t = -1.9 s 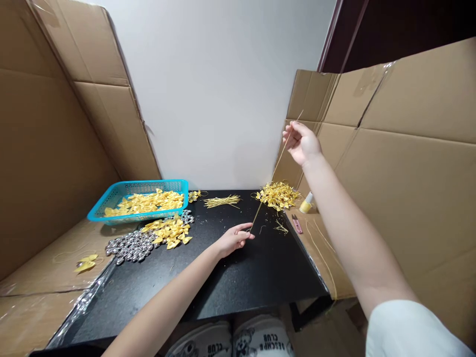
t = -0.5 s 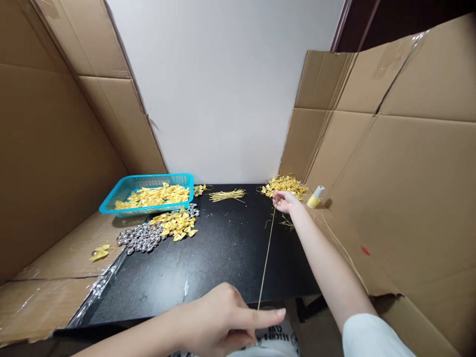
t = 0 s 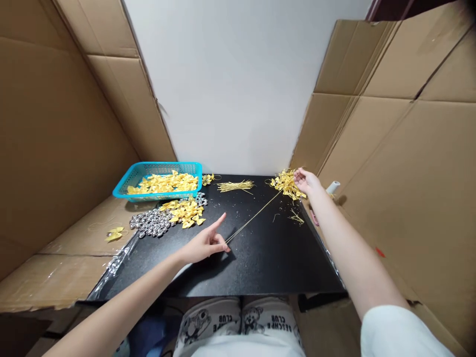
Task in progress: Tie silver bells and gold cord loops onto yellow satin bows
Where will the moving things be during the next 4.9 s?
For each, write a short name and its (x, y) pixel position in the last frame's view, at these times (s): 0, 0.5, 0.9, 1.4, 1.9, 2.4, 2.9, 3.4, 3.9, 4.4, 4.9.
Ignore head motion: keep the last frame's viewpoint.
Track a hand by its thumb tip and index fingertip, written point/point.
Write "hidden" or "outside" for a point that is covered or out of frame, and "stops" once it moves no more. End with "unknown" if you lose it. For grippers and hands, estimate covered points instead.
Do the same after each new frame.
long gold cord: (260, 211) (267, 210) (272, 209) (276, 204) (293, 219) (288, 204) (284, 179) (245, 212) (245, 222) (245, 205) (264, 211)
left hand: (229, 246)/(224, 214) (228, 241)/(231, 228) (238, 260)/(240, 232) (229, 264)/(227, 235) (227, 265)/(225, 236) (256, 230)/(257, 210) (256, 209)/(250, 220) (256, 233)/(263, 238) (249, 223)/(250, 226) (246, 227)/(245, 233) (251, 244)/(250, 255)

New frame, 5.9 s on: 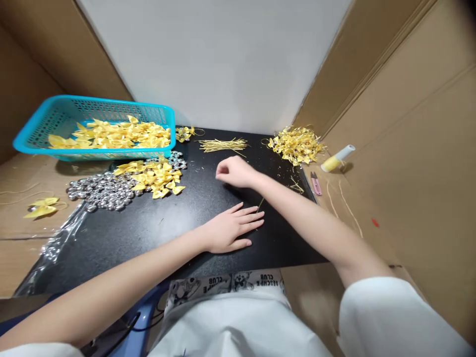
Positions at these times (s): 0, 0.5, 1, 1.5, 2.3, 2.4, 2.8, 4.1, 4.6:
long gold cord: (262, 201) (265, 180) (253, 174) (257, 176) (242, 178) stops
left hand: (251, 244)/(268, 224) (248, 240)/(263, 220) (246, 238)/(260, 207) (247, 238)/(260, 205) (249, 189)/(237, 208) (244, 190)/(232, 208) (235, 189)/(225, 209) (237, 195)/(231, 214) (235, 192)/(230, 212)
right hand: (219, 174)/(219, 176) (220, 181)/(218, 184) (250, 201)/(252, 203) (257, 226)/(256, 230) (268, 186)/(267, 190) (262, 183)/(259, 180) (243, 189)/(244, 200) (235, 201)/(240, 205) (245, 191)/(248, 196)

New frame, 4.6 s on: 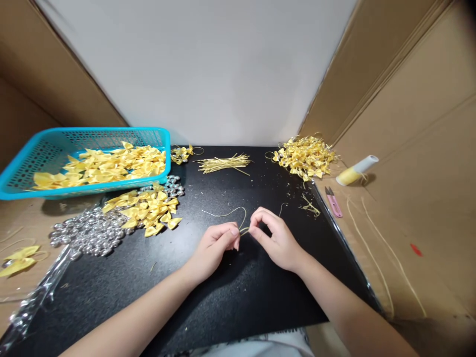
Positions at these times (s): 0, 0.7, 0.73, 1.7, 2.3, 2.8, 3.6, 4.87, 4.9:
long gold cord: (244, 209) (242, 210) (242, 210) (240, 213) (237, 215) (237, 215) (236, 214) (231, 219) (231, 219)
left hand: (239, 227)/(234, 252) (234, 224)/(237, 250) (235, 224)/(237, 251) (242, 225)/(239, 242) (242, 223)/(250, 226) (243, 227)/(242, 244) (235, 223)/(237, 238) (230, 230)/(224, 242) (230, 231)/(224, 243)
right hand: (251, 226)/(255, 233) (247, 233)/(239, 232) (247, 233)/(239, 232) (251, 228)/(251, 229) (252, 237)/(252, 241) (257, 223)/(258, 226) (244, 240)/(232, 221) (242, 244)/(230, 226) (242, 244)/(230, 226)

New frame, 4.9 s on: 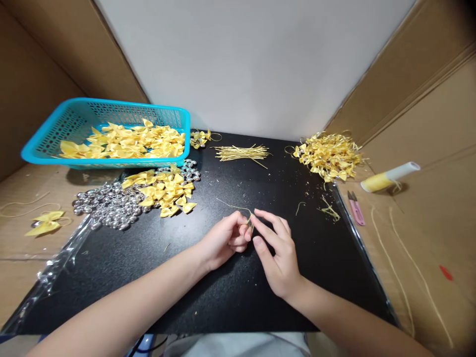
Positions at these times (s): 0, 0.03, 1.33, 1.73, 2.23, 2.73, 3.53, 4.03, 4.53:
left hand: (246, 222)/(239, 234) (246, 223)/(240, 234) (255, 226)/(250, 237) (262, 220)/(263, 231) (262, 232)/(263, 246) (263, 247)/(267, 249) (267, 227)/(259, 239) stops
right hand: (258, 239)/(248, 218) (258, 238)/(248, 218) (258, 230)/(259, 238) (271, 219)/(273, 224) (281, 212)/(283, 217) (281, 217)/(284, 221) (271, 228)/(275, 233) (273, 221)/(278, 229) (278, 221)/(278, 227)

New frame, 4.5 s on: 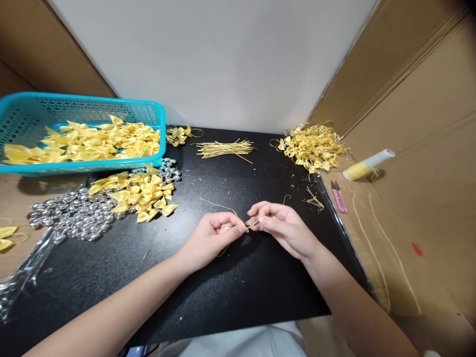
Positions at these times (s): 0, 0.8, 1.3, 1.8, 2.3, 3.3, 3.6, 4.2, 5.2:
long gold cord: (237, 214) (236, 214) (236, 214) (237, 214) (236, 226) (231, 211) stops
pink thread snips: (338, 197) (338, 197) (338, 197) (338, 197) (338, 197) (338, 197) (338, 197) (338, 197) (331, 191)
left hand: (250, 226)/(241, 238) (250, 227)/(242, 238) (249, 226)/(240, 237) (249, 225)/(239, 236) (239, 218)/(232, 226) (250, 231)/(254, 233) (249, 228)/(241, 240) (249, 227)/(240, 240) (248, 227)/(247, 239)
right hand: (260, 218)/(262, 223) (247, 230)/(250, 220) (256, 232)/(251, 221) (246, 229)/(253, 219) (253, 221)/(260, 211) (253, 229)/(252, 223) (255, 227)/(254, 219) (259, 225)/(266, 217) (332, 190)/(341, 194)

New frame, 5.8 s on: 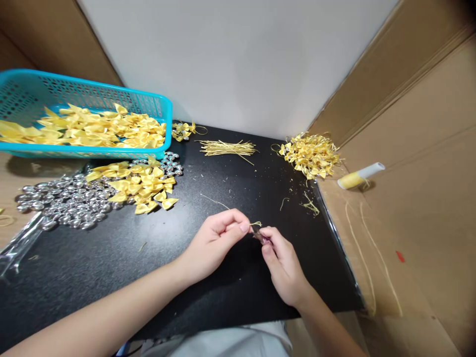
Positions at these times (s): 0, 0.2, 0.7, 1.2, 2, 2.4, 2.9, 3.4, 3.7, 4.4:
long gold cord: (228, 208) (230, 211) (232, 213) (232, 214) (232, 212) (233, 211) (231, 221) (221, 230) (222, 248) (262, 270)
pink thread snips: (263, 240) (267, 239) (270, 240) (270, 241) (294, 217) (337, 208) (341, 218) stops
left hand: (249, 224)/(246, 237) (252, 228)/(249, 241) (257, 233)/(252, 247) (258, 234)/(253, 247) (257, 233)/(253, 248) (253, 229)/(250, 243) (225, 195)/(224, 204) (282, 132)/(272, 159) unknown
right hand: (262, 246)/(254, 242) (265, 245)/(257, 238) (265, 245)/(259, 243) (265, 245)/(261, 244) (294, 224)/(290, 218) (334, 207)/(338, 209) (251, 287)/(243, 245) (246, 221)/(179, 248) (283, 195)/(295, 214) (304, 186)/(291, 179)

